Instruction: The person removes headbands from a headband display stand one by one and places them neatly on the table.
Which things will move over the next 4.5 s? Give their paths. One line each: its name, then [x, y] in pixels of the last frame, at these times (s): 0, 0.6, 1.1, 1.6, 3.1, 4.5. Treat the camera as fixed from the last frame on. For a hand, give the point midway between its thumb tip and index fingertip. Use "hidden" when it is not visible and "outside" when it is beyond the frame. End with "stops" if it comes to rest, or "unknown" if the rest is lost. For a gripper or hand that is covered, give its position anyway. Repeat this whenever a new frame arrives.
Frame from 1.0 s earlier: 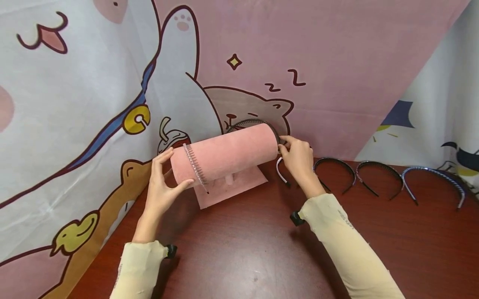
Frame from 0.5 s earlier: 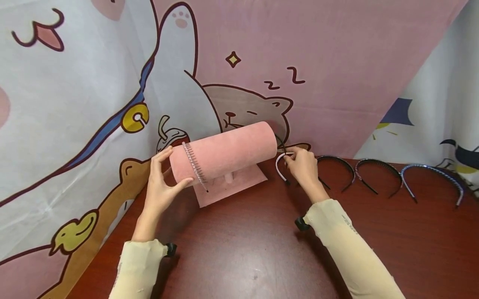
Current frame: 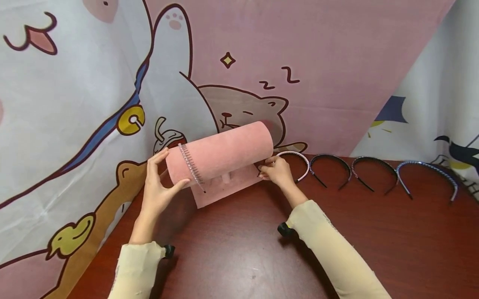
black toothed headband: [258, 166] [245, 172] [253, 170] [243, 170] [285, 144] [292, 185]
right hand: [268, 164] [253, 167] [260, 170] [251, 167] [300, 168] [320, 209]

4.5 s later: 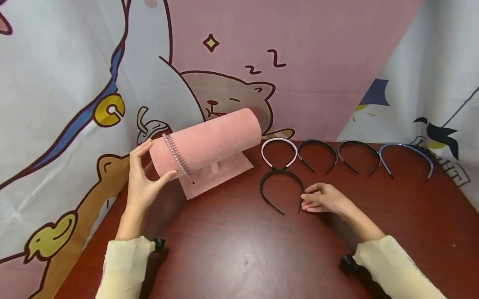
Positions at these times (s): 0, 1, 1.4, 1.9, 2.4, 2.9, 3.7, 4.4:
pink beaded toothed headband: [174, 152] [174, 152] [172, 150] [184, 135] [205, 112] [238, 89] [267, 84] [281, 95]
right hand: [308, 194] [220, 180] [193, 184] [202, 169] [230, 140] [266, 123] [304, 115] [318, 127]

